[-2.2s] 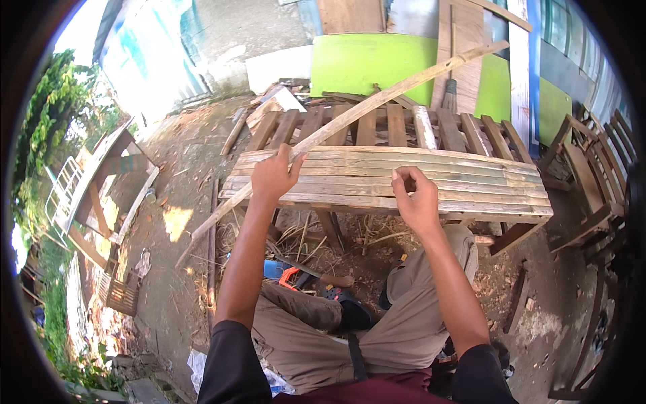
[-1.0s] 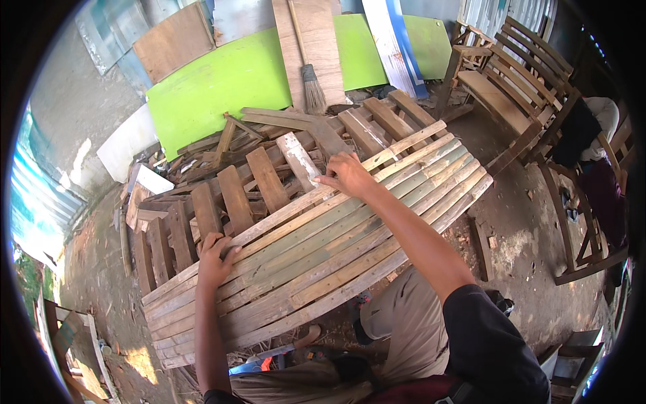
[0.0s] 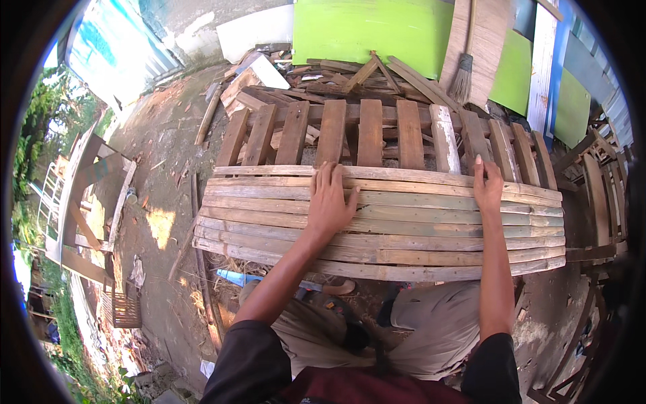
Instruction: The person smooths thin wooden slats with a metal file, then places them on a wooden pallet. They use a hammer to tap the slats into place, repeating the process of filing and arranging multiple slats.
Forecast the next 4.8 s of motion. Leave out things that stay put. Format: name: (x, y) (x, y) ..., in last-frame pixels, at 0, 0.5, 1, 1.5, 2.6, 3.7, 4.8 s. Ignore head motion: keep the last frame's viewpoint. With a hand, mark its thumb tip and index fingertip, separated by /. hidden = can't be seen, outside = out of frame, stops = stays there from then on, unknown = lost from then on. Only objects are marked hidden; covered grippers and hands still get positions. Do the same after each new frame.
long bamboo slat: (399, 175) (413, 175) (401, 166) (275, 33) (381, 164) (384, 171) (380, 170)
left hand: (356, 190)/(339, 166) (350, 182)/(333, 162) (352, 169)/(343, 161) outside/(239, 4) (311, 171)/(310, 159) (323, 175)/(322, 162) (254, 327)/(260, 320)
right hand: (477, 161)/(479, 165) (461, 170)/(467, 173) (464, 170)/(475, 159) (416, 108)/(436, 80) (428, 174)/(433, 156) (445, 180)/(449, 169) (380, 265)/(378, 256)

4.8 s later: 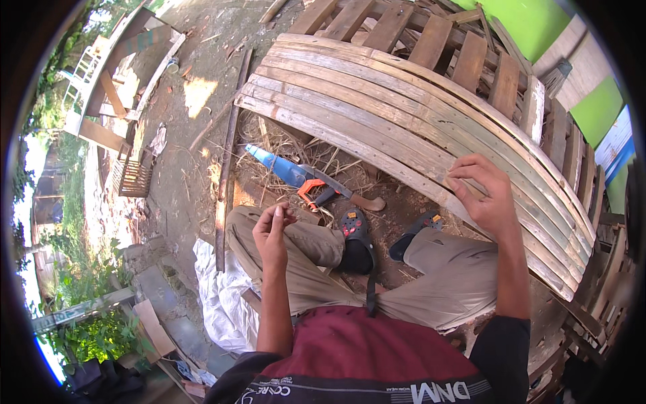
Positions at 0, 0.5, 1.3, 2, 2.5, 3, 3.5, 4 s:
small metal nail: hidden hidden hidden hidden hidden (421, 322) (453, 353) hidden
left hand: (277, 207)/(286, 201) (431, 316)/(439, 317) (416, 336)/(419, 332) (417, 347)/(421, 339) (414, 352)/(418, 342) (415, 350)/(419, 340) (444, 362)/(454, 355) (472, 342)/(479, 327)
right hand: (452, 186)/(454, 176) (461, 343)/(467, 340) (427, 311)/(424, 309) (425, 312)/(423, 311) (424, 316)/(422, 312) (426, 322)/(427, 319) (454, 359)/(458, 352) (488, 359)/(489, 343)

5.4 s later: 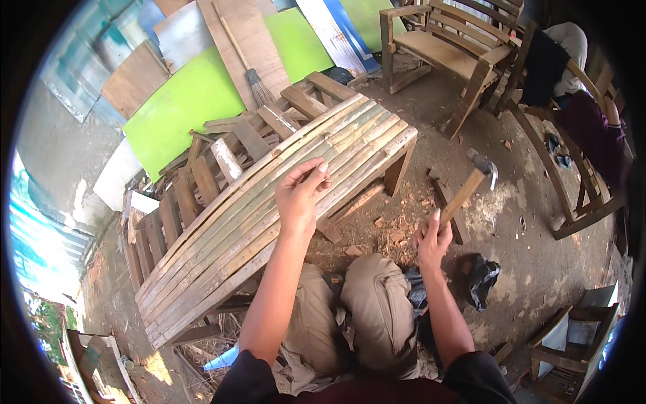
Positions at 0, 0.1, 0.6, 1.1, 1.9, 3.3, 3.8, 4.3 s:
claw hammer with wooden handle: (464, 192) (433, 138) (386, 82) (387, 83) (362, 89) (367, 84) (365, 84) (359, 84)
small metal nail: (328, 178) (329, 153) hidden hidden (356, 97) (362, 97) hidden hidden
left hand: (324, 173)/(324, 166) (323, 140)/(324, 135) (349, 91)/(345, 89) (355, 93)/(353, 91) (354, 96)/(353, 93) (356, 98)/(356, 95) (352, 111)/(335, 102) (354, 111)/(336, 102)
right hand: (437, 219)/(431, 231) (410, 161)/(404, 176) (377, 97)/(376, 113) (379, 98)/(375, 112) (365, 109)/(366, 130) (370, 104)/(376, 125) (373, 103)/(384, 117) (371, 100)/(383, 115)

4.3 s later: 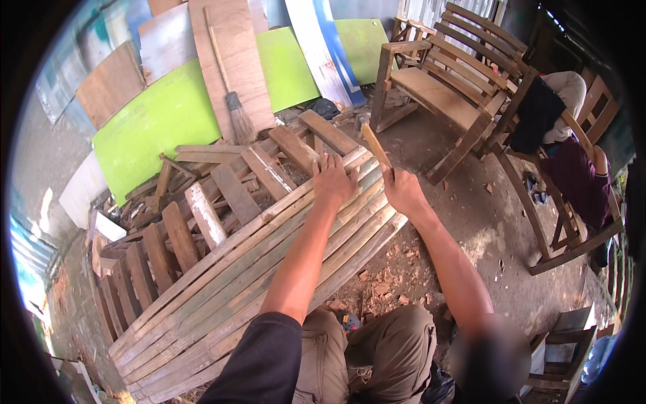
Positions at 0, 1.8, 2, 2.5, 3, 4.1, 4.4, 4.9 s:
claw hammer with wooden handle: (374, 145) (388, 125) (379, 141) (379, 161) (289, 247) (301, 261) stops
right hand: (383, 164)/(392, 180) (386, 162)/(392, 175) (386, 168)/(394, 181) (383, 191)/(389, 196) (312, 270)/(315, 254) (400, 345)/(401, 342) (402, 346)/(402, 339) (408, 347)/(407, 346)

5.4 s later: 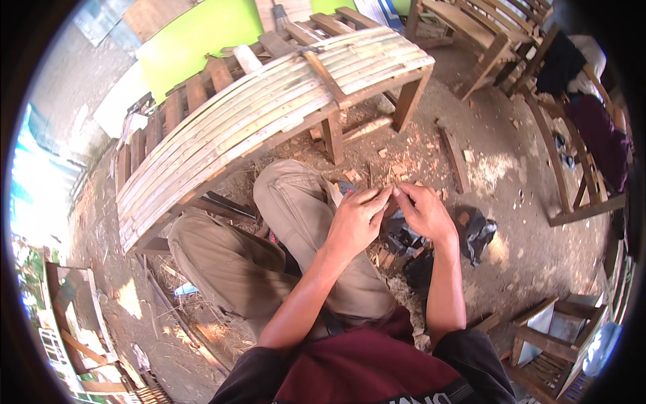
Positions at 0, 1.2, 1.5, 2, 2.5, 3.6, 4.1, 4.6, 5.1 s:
claw hammer with wooden handle: (322, 73) (136, 161) (124, 189) (125, 178) (126, 177) (126, 179) (124, 178) (112, 186) (115, 188)
small metal nail: (393, 185) hidden hidden hidden hidden hidden (125, 198) stops
left hand: (383, 207)/(392, 187) (132, 210)/(134, 213) (132, 212)/(134, 215) (132, 210)/(133, 213) (133, 211)/(134, 213) (123, 198)/(123, 200) stops
right hand: (395, 192)/(399, 199) (161, 156)/(155, 147) (143, 177)/(136, 175) (141, 178)/(136, 167) (140, 179)/(139, 168) (139, 184)/(141, 177) (136, 181)/(142, 174) (123, 188)/(134, 181) (125, 189)/(134, 182)

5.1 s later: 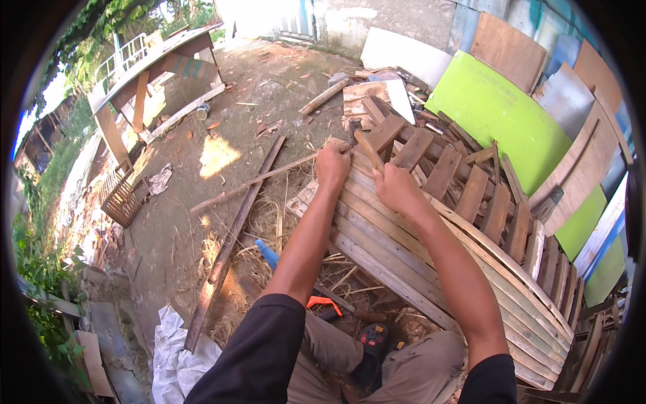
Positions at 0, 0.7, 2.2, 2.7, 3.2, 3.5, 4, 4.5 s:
claw hammer with wooden handle: (367, 148) (375, 128) (371, 143) (377, 122) (372, 144) (367, 139) (407, 95) (368, 143)
left hand: (351, 150)/(347, 146) (349, 150)/(348, 145) (354, 151)/(340, 157) (354, 150)/(341, 156) (352, 148)/(341, 154) (348, 148)/(339, 153) (337, 150)/(334, 153) (332, 146)/(332, 150)
right hand: (374, 168)/(384, 174) (376, 156)/(385, 164) (379, 162)/(389, 170) (376, 157)/(386, 166) (377, 171)/(389, 177) (375, 164)/(386, 172) (391, 137)/(396, 146) (384, 152)/(393, 165)

